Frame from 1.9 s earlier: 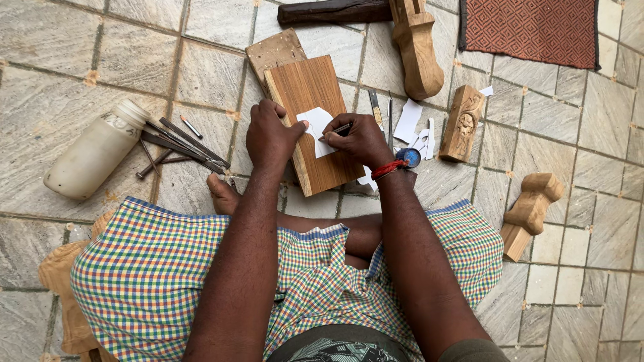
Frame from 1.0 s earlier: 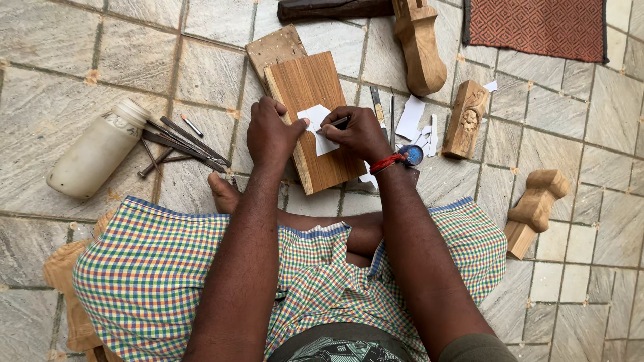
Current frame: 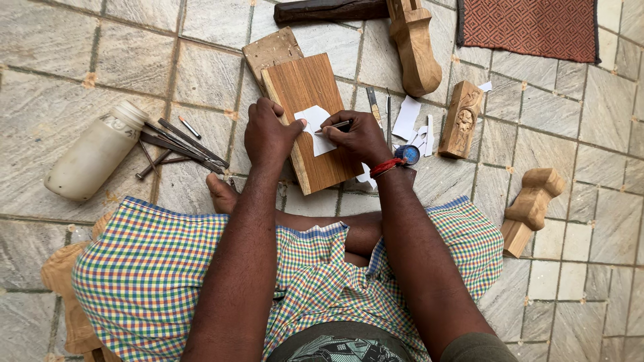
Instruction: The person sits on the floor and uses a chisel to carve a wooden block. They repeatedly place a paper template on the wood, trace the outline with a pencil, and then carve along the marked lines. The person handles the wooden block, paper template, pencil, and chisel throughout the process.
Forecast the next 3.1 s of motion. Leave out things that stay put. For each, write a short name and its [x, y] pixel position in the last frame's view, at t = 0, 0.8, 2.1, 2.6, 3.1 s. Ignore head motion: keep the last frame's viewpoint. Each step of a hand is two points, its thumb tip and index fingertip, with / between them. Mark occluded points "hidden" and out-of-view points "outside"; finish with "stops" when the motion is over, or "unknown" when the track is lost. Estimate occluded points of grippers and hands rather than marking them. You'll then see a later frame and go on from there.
white paper template: [315, 129] [330, 139] [338, 152] [359, 128] [341, 139]
black pen: [334, 127] hidden [374, 169] [381, 147] [365, 161]
short curved wooden leg with tenon: [529, 208] [555, 221] [329, 99] [311, 113] [348, 134]
left hand: [304, 123]/[276, 112] [326, 149]/[316, 115] [339, 179]/[331, 176] [309, 182]/[277, 133] [282, 169]/[282, 120]
right hand: [328, 132]/[327, 130] [513, 229]/[554, 243] [360, 177]/[367, 152] [365, 148]/[369, 133] [340, 155]/[353, 148]

